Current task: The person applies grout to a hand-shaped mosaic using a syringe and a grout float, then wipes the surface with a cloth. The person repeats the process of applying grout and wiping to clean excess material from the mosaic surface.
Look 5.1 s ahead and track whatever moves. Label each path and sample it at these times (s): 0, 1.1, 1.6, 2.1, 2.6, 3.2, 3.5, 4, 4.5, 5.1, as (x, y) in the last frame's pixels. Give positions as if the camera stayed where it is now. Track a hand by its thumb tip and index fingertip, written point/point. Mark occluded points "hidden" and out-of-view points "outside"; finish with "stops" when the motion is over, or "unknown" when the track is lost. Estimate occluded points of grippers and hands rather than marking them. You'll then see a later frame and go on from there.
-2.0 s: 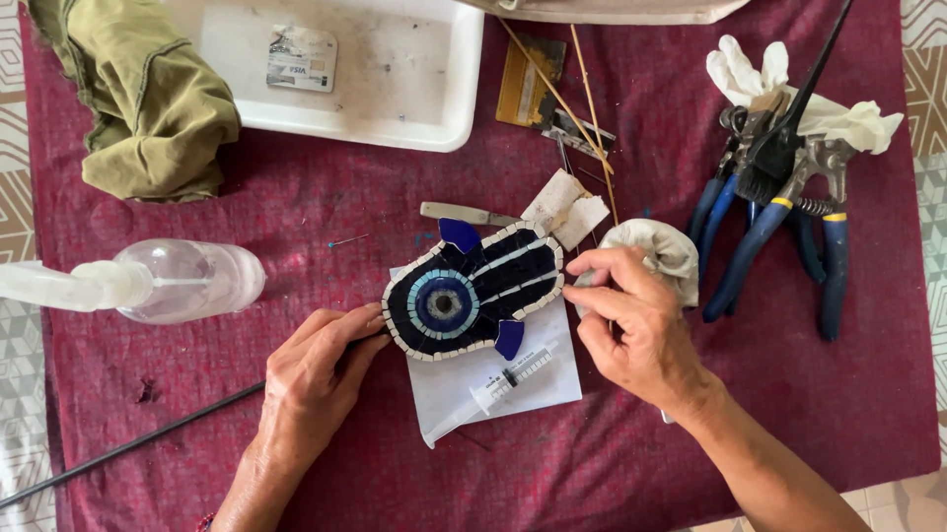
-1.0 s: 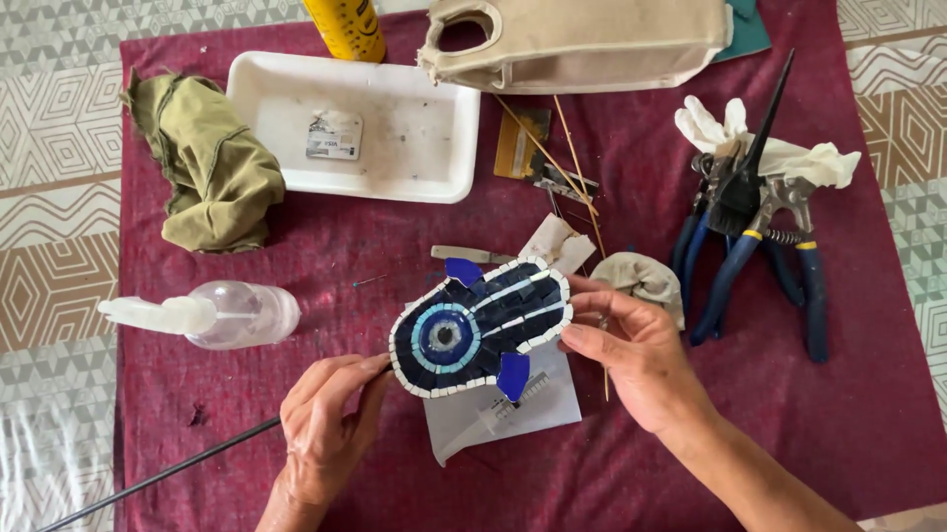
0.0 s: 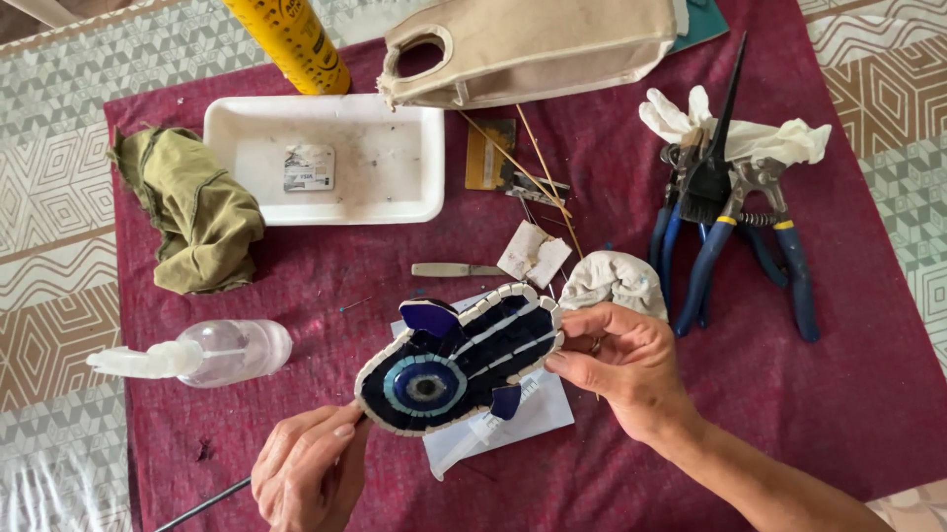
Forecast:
hand-shaped mosaic on a black rod: (460, 362) (460, 331) stops
clear plastic syringe: (488, 427) (488, 427) (488, 427) (488, 427) (488, 427) (437, 359) (396, 381) (385, 389) (409, 381) (410, 380)
thin pin with a blue head: (354, 306) (354, 306) (354, 306) (354, 306) (354, 306) (354, 306) (361, 307) (376, 310) (397, 315) (391, 327)
crumpled white cloth: (614, 287) (614, 287) (614, 287) (586, 298) (580, 310) stops
left hand: (369, 412)/(345, 433) (378, 381)/(367, 375) (384, 374)/(377, 369) (380, 380)/(369, 357) (427, 408)/(427, 405) (435, 405)/(444, 355) (403, 440)/(409, 377) (391, 442)/(368, 378) (406, 431)/(418, 435) (407, 425)/(422, 430)
right hand: (553, 363)/(563, 334) (534, 331)/(535, 311) (540, 323)/(543, 307) (593, 332)/(585, 318) (574, 402)/(589, 392) (459, 273)/(461, 284) (339, 313)/(326, 302) (310, 285)/(303, 281) (398, 297)/(397, 295) (387, 312)/(387, 304)

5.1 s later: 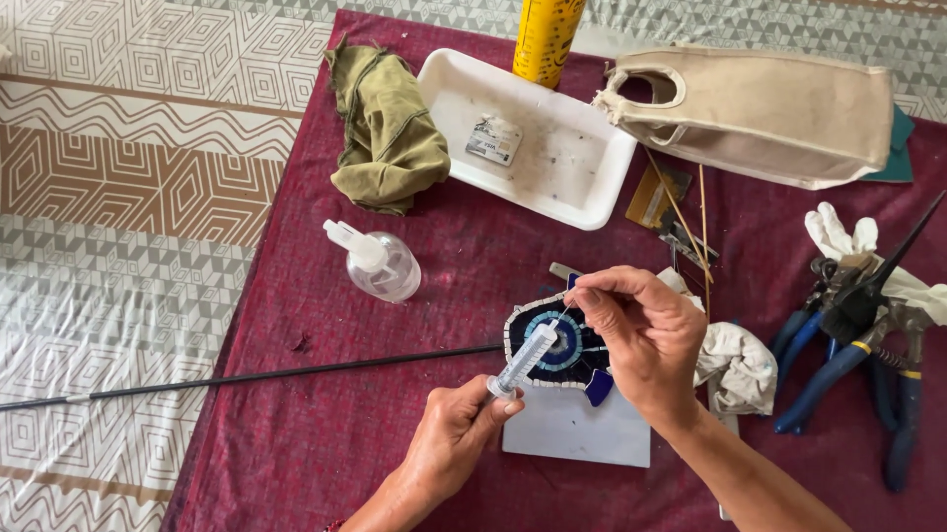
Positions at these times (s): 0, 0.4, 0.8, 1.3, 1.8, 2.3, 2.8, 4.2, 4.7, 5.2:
clear plastic syringe: (522, 362) (523, 363) (523, 362) (517, 357) (515, 352) (523, 346) (527, 344) (493, 287) stops
thin pin with a blue head: (565, 309) (565, 310) (563, 310) (549, 305) (542, 312) hidden hidden hidden hidden hidden
crumpled white cloth: (732, 366) (732, 366) (732, 366) (732, 366) (732, 366) (732, 366) (732, 366) (732, 366) (722, 364) (739, 345)
left hand: (514, 401)/(515, 412) (514, 401)/(516, 412) (514, 400)/(516, 411) (510, 397)/(512, 409) (508, 394)/(509, 410) (499, 389)/(526, 385) (504, 383)/(520, 398) (445, 339)/(478, 283) (450, 324)/(482, 284) (572, 441)/(595, 428)
right hand: (580, 294)/(580, 287) (585, 290)/(582, 287) (581, 293)/(581, 286) (572, 302)/(552, 289) (597, 309)/(549, 301) (586, 300)/(552, 293) (589, 299)/(564, 262) (677, 283)/(668, 270) (673, 385)/(680, 366) (652, 296)/(650, 287)

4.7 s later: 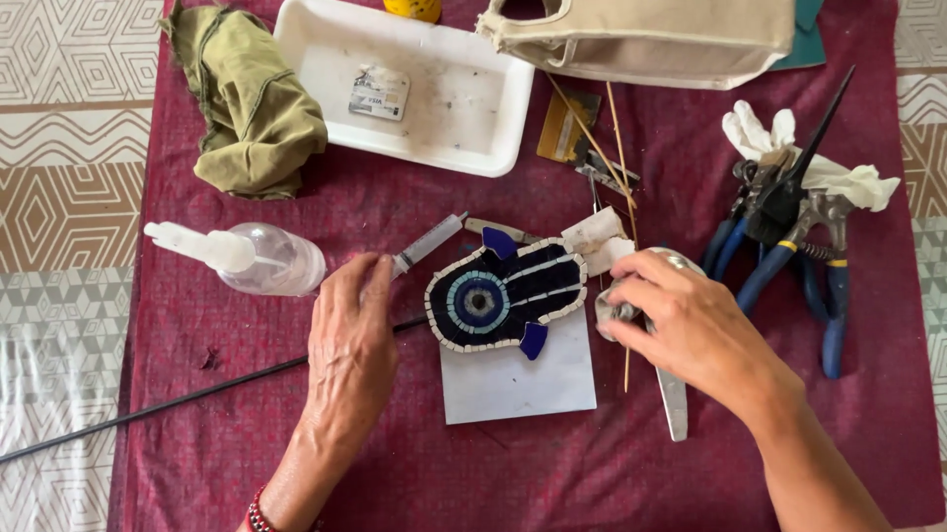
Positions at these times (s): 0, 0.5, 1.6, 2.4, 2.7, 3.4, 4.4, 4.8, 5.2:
crumpled white cloth: (644, 296) (638, 277) stops
flat metal tweezers: (500, 231) (500, 231) (672, 249) (627, 293) (625, 295) (628, 290) (624, 298) (626, 296) (618, 301)
left hand: (364, 308)/(388, 259) (502, 406)/(524, 388) (525, 424)/(528, 388) (530, 461)/(533, 377) (526, 460)/(535, 380) (528, 467)/(533, 381) stops
right hand: (607, 325)/(612, 304) (567, 238)/(564, 228) (661, 241)/(663, 240) (603, 280)/(632, 272) (601, 283)/(632, 273) (601, 282)/(632, 272) (596, 287)/(631, 276) stops

